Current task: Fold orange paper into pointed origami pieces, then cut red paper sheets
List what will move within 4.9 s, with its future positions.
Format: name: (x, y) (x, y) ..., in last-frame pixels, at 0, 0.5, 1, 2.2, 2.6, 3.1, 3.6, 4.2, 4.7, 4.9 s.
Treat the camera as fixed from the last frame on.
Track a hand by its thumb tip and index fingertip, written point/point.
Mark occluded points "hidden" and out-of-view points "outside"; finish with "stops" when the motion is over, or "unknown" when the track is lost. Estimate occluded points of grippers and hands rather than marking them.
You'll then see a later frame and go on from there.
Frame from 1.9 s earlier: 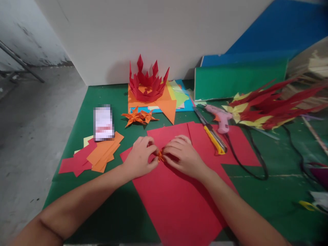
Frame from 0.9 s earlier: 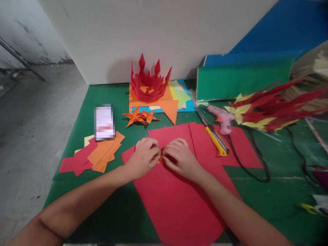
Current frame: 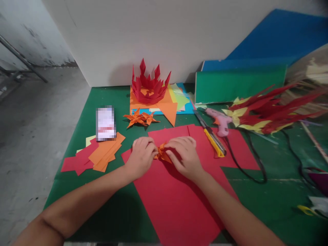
small pointed orange origami piece: (162, 153) (143, 123) (144, 116) (141, 116) stops
creased orange paper square: (170, 111) (170, 111) (170, 111) (160, 138) (152, 148) (156, 147) (162, 147) (164, 151) (162, 152) (161, 155)
left hand: (154, 149)/(155, 154) (139, 126)/(139, 129) (140, 116)/(141, 115) (145, 128)/(160, 136) (152, 147)/(151, 138) (158, 150)/(157, 140) (158, 149)/(157, 143) (159, 153)/(152, 159) (159, 154)/(159, 144) (159, 152)/(162, 152)
right hand: (169, 149)/(165, 148) (176, 135)/(173, 126) (174, 136)/(171, 125) (172, 155)/(162, 158) (165, 158)/(156, 158) (167, 150)/(165, 151) (169, 147)/(173, 155) (172, 146)/(177, 155) (169, 148)/(175, 156) (166, 151)/(172, 157)

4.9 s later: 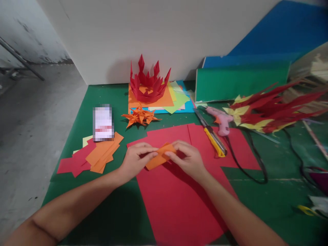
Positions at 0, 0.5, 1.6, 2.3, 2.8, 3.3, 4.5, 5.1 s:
left hand: (158, 152)/(161, 152) (159, 154)/(162, 150) (156, 153)/(160, 150) (157, 153)/(154, 152) (157, 152)/(160, 155) (156, 151)/(162, 149) (155, 151)/(161, 143) (160, 157)/(163, 143)
right hand: (165, 151)/(171, 158) (166, 149)/(169, 156) (167, 147)/(169, 154) (162, 156)/(163, 156) (162, 155)/(162, 154) (166, 148)/(167, 159) (165, 149)/(172, 160) (165, 149)/(175, 158)

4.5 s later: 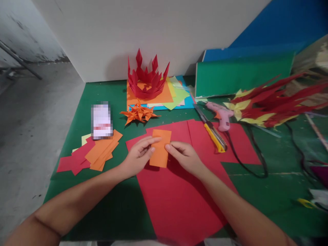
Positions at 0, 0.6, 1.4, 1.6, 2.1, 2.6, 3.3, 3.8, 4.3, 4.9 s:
creased orange paper square: (160, 148) (160, 148) (163, 147) (163, 147) (162, 148) (159, 145) (158, 149) (159, 154) (156, 144) (157, 145)
left hand: (155, 148)/(160, 140) (159, 154)/(162, 140) (159, 153)/(163, 137) (160, 154)/(163, 138) (158, 154)/(163, 139) (155, 152)/(158, 134) (149, 154)/(159, 153) (150, 152)/(155, 147) (147, 141)/(148, 139) (149, 146)/(154, 146)
right hand: (164, 146)/(172, 157) (165, 146)/(174, 155) (164, 148)/(173, 157) (164, 148)/(175, 157) (164, 149)/(173, 160) (165, 148)/(172, 160) (171, 143)/(169, 131) (169, 146)/(168, 147) (167, 146)/(165, 136) (169, 151)/(166, 152)

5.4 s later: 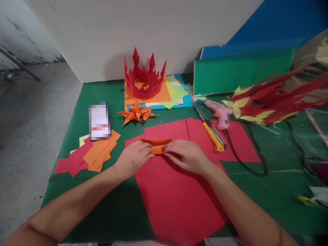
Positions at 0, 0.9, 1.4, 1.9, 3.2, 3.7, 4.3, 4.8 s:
left hand: (154, 154)/(153, 152) (149, 146)/(150, 150) (149, 147)/(151, 147) (147, 146)/(151, 147) (148, 160)/(155, 150) (149, 161)/(156, 149) (148, 161)/(158, 150) (148, 157)/(154, 153)
right hand: (167, 152)/(164, 154) (166, 145)/(163, 148) (166, 145)/(163, 147) (166, 144)/(169, 146) (166, 143)/(171, 148) (166, 144)/(171, 148) (166, 148)/(161, 151) (173, 146)/(170, 154)

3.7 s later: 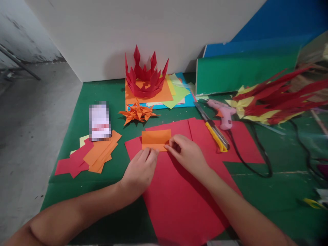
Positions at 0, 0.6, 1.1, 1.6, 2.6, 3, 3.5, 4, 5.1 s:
left hand: (151, 162)/(157, 149) (149, 161)/(159, 150) (150, 158)/(156, 153) (148, 157)/(151, 153) (155, 160)/(163, 153) (159, 163)/(164, 154) stops
right hand: (167, 144)/(173, 148) (168, 149)/(163, 151) (175, 147)/(172, 154) (180, 146)/(177, 154) (173, 137)/(168, 131) (172, 141)/(165, 139) (169, 147)/(165, 148) stops

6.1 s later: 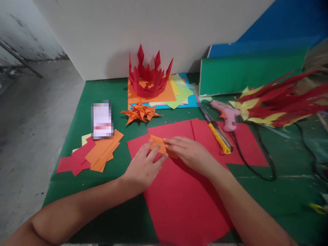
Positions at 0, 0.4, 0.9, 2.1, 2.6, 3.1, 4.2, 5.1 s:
creased orange paper square: (161, 146) (162, 146) (162, 146) (161, 146) (160, 146) (160, 146) (164, 144) (154, 153)
left hand: (159, 166)/(166, 155) (160, 166)/(166, 155) (160, 166)/(165, 155) (159, 165)/(166, 154) (159, 166)/(166, 155) (160, 167)/(166, 154) (157, 155)/(163, 145) (156, 145)/(161, 145)
right hand: (173, 149)/(165, 149) (173, 149)/(165, 149) (173, 149)/(165, 147) (172, 148)/(162, 144) (170, 146)/(156, 138) (167, 145)/(156, 141) (169, 145)/(167, 130) (158, 160)/(150, 157)

